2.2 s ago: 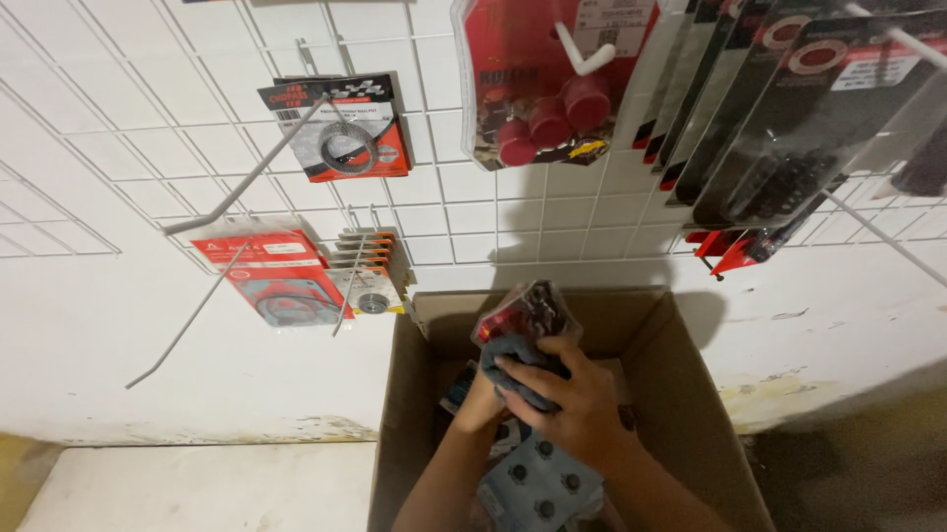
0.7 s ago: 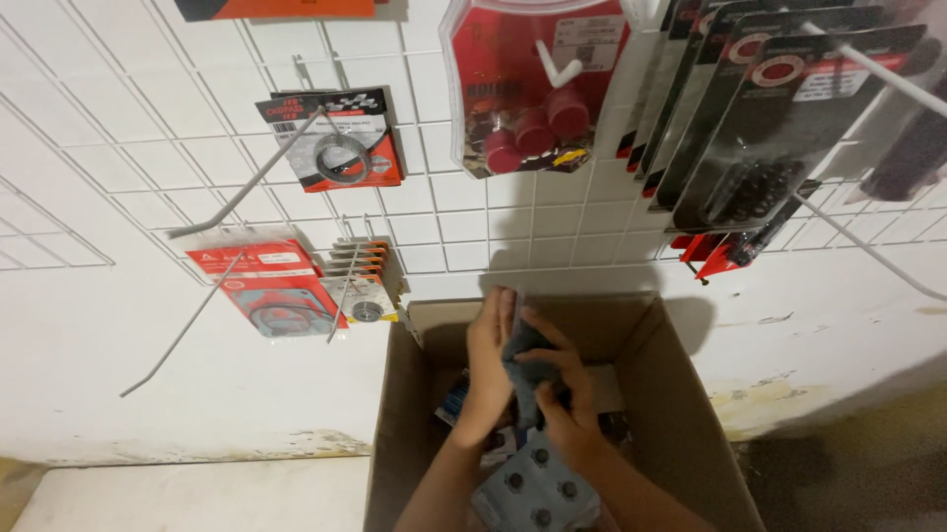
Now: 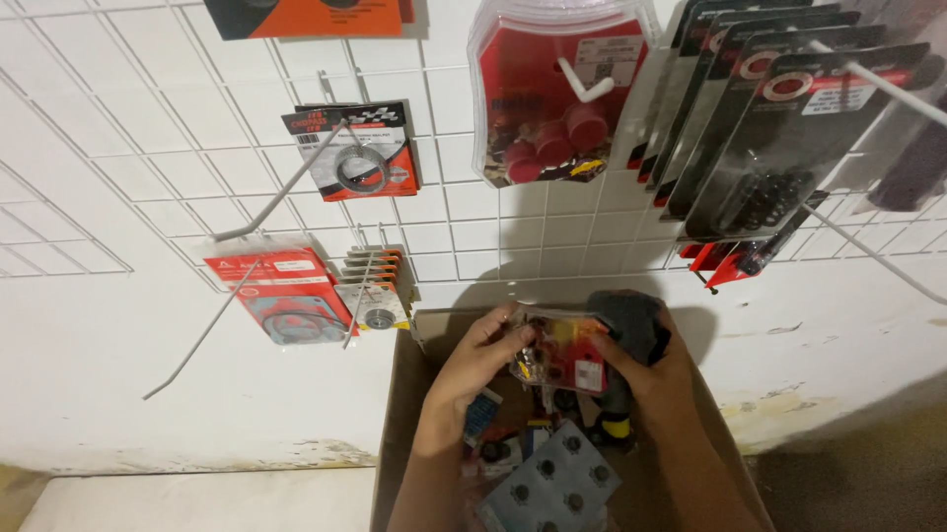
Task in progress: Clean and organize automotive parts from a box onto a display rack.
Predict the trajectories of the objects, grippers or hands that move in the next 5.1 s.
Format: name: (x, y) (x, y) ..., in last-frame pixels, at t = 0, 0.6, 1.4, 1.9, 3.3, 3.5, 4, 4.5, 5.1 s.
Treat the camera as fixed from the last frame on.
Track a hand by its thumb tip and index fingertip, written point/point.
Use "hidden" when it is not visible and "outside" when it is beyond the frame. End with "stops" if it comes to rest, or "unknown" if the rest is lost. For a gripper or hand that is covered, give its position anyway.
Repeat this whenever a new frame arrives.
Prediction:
red blister pack of rollers: (562, 352) (547, 325) (539, 341) (523, 341) (535, 341) (539, 325) (555, 329) (546, 320) (553, 354)
dark gray cloth: (627, 343) (612, 338) (556, 303) (545, 320) (548, 329) (567, 316) (591, 313) (528, 354) (575, 344)
left hand: (526, 334)/(523, 308) (503, 298)/(502, 289) (525, 299)/(543, 288) (499, 299)/(506, 295) (512, 300)/(513, 298) (499, 296)/(512, 295) (518, 296)/(528, 299) (493, 320)/(523, 328) (542, 315)/(538, 306)
right hand: (597, 347)/(620, 302) (595, 342)/(617, 298) (545, 302)/(550, 269) (529, 331)/(529, 298) (538, 315)/(547, 296) (571, 290)/(559, 288) (578, 295)/(589, 283) (518, 366)/(527, 349) (569, 342)/(572, 320)

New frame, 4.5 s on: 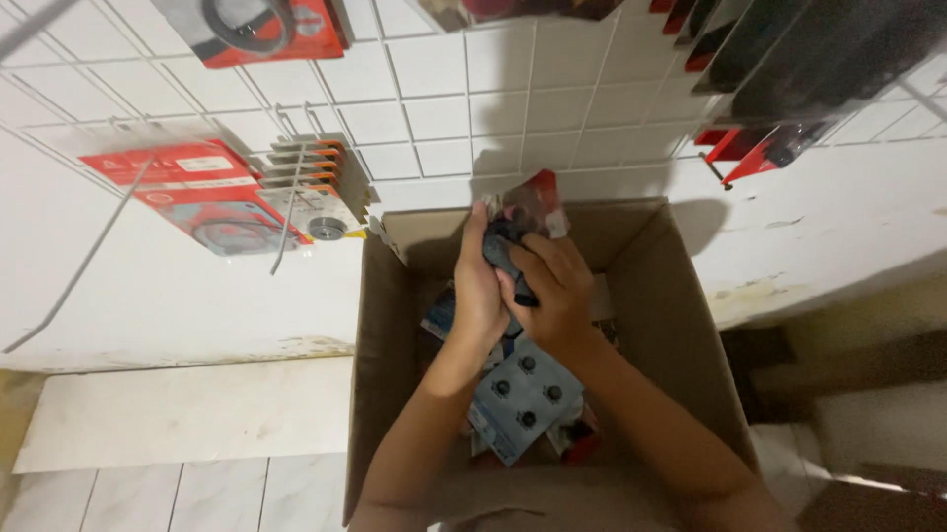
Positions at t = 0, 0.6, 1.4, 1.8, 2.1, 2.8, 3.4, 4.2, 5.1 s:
red blister pack of rollers: (530, 214) (537, 255) (547, 240) (544, 240) (533, 244) (542, 227) (561, 257) (521, 219) (493, 217)
dark gray cloth: (507, 256) (563, 243) (605, 219) (583, 218) (552, 229) (600, 228) (589, 232) (581, 213) (512, 268)
left hand: (467, 216)/(503, 225) (524, 211)/(521, 197) (492, 204)/(495, 189) (507, 205)/(508, 191) (495, 220)/(538, 246) (470, 217)/(515, 225) (575, 265)/(575, 235) (526, 201)/(523, 180) (440, 179)/(468, 166)
right hand: (496, 269)/(506, 249) (555, 241)/(560, 215) (614, 200)/(618, 193) (582, 198)/(589, 189) (556, 221)/(566, 210) (580, 191)/(602, 171) (579, 204)/(581, 200) (585, 203)/(598, 189) (499, 296)/(503, 259)

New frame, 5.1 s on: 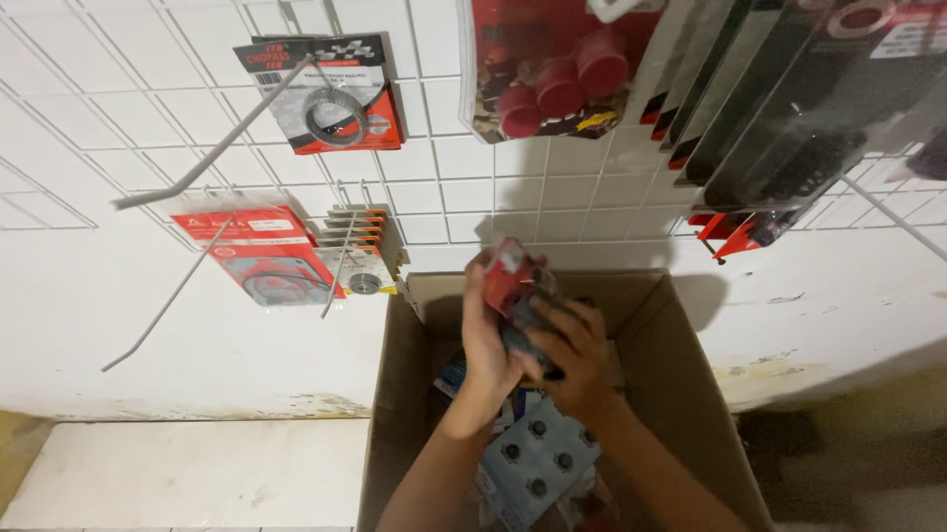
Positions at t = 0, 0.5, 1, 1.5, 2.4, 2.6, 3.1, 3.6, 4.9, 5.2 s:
red blister pack of rollers: (513, 288) (526, 297) (549, 325) (567, 331) (553, 324) (539, 302) (529, 292) (537, 292) (560, 333) (549, 328)
dark gray cloth: (530, 334) (541, 321) (581, 299) (604, 294) (575, 298) (544, 325) (526, 329) (538, 329) (582, 301) (570, 305)
left hand: (469, 255)/(492, 244) (486, 253)/(535, 251) (520, 265)/(556, 270) (549, 288)/(594, 326) (523, 281)/(538, 284) (518, 251)/(548, 284) (503, 238)/(536, 266) (512, 254)/(544, 253) (535, 287)/(576, 270) (522, 262)/(569, 273)
right hand: (518, 359)/(522, 325) (526, 334)/(531, 303) (575, 285)/(580, 265) (600, 272)/(614, 265) (577, 288)/(587, 271) (541, 322)/(552, 310) (531, 330)/(530, 316) (550, 331)/(539, 311) (609, 306)/(577, 288) (573, 332)/(531, 328)

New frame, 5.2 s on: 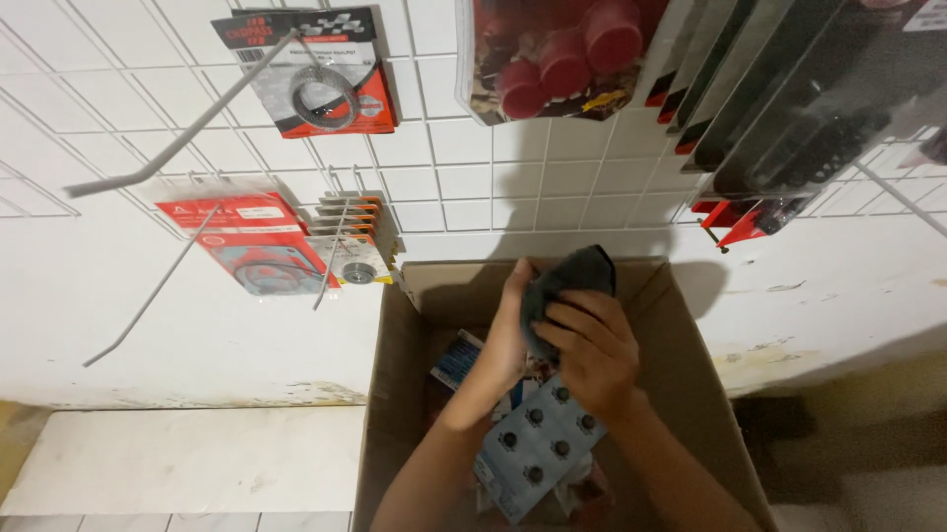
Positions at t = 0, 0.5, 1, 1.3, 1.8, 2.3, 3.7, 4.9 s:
red blister pack of rollers: (545, 318) (530, 311) (531, 305) (491, 289) (545, 311) (530, 298) (537, 298) (568, 299)
dark gray cloth: (567, 296) (574, 274) (581, 299) (543, 306) (576, 321) (561, 304) (570, 305) (567, 364)
left hand: (518, 252)/(566, 263) (514, 252)/(529, 258) (492, 259)/(512, 260) (426, 259)/(480, 239) (523, 255)/(553, 253) (505, 258)/(555, 275) (522, 246)/(558, 283) (557, 281)/(559, 286)
right hand: (569, 322)/(527, 318) (564, 334)/(551, 314) (600, 291)/(582, 277) (564, 317)/(541, 316) (604, 306)/(570, 290) (572, 330)/(529, 337) (567, 351)/(512, 359) (586, 317)/(599, 294)

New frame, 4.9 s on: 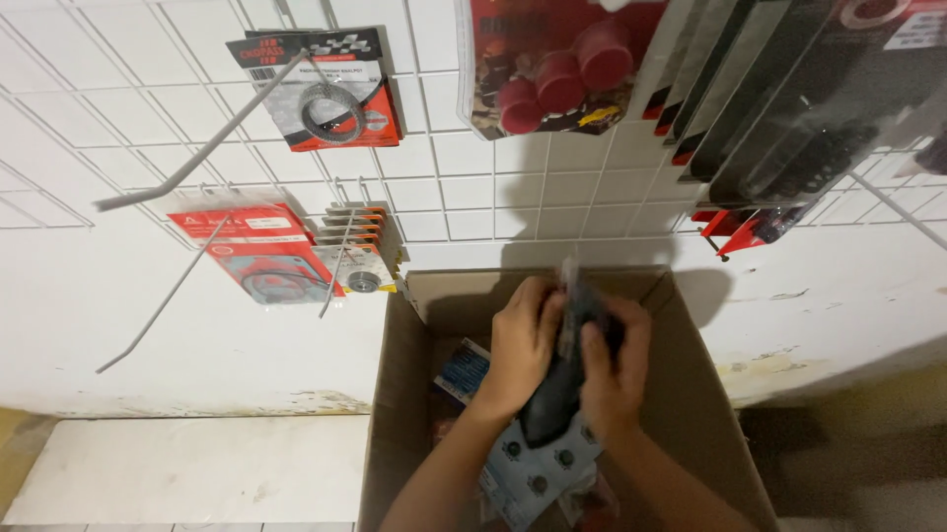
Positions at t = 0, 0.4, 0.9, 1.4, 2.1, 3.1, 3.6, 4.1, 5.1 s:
red blister pack of rollers: (570, 307) (580, 315) (582, 312) (543, 307) (539, 313) (545, 315) (544, 322) (550, 327) (568, 320)
dark gray cloth: (570, 372) (584, 356) (566, 368) (536, 335) (561, 327) (550, 366) (562, 341) (591, 333) (571, 354)
left hand: (559, 290)/(561, 295) (567, 297)/(591, 311) (570, 297)/(590, 308) (547, 288)/(576, 294) (513, 282)/(532, 278) (514, 298)/(527, 276) (530, 306)/(548, 287) (525, 292)/(558, 292) (551, 290)/(562, 338)
right hand: (588, 325)/(601, 303) (595, 310)/(600, 294) (572, 342)/(575, 333) (542, 354)/(533, 338) (580, 332)/(551, 339) (548, 404)/(545, 380) (563, 347)/(568, 330) (588, 305)/(588, 299) (581, 324)/(582, 321)

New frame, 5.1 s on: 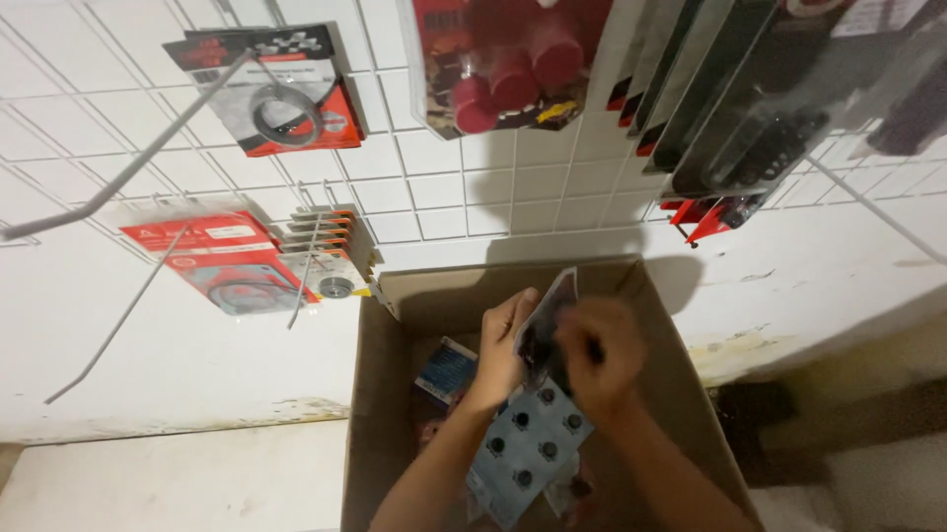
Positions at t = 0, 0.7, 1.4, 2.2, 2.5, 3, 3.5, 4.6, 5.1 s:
red blister pack of rollers: (547, 318) (552, 341) (538, 310) (542, 302) (536, 304) (536, 307) (528, 324) (534, 275) (562, 127)
dark gray cloth: (550, 352) (584, 318) (526, 360) (552, 400) (573, 393) (562, 310) (566, 305) (576, 520) (576, 520)
left hand: (529, 288)/(543, 336) (549, 297)/(569, 327) (524, 298)/(550, 303) (551, 290)/(535, 307) (526, 268)/(520, 249) (487, 263)/(535, 246) (499, 263)/(538, 254) (501, 232)/(506, 232) (465, 104)/(421, 54)
right hand: (560, 321)/(561, 318) (592, 280)/(591, 275) (502, 395)/(508, 377) (547, 332)/(562, 282) (572, 321)/(599, 282) (533, 346)/(511, 338) (582, 300)/(554, 278) (600, 246)/(589, 230) (692, 71)/(662, 54)

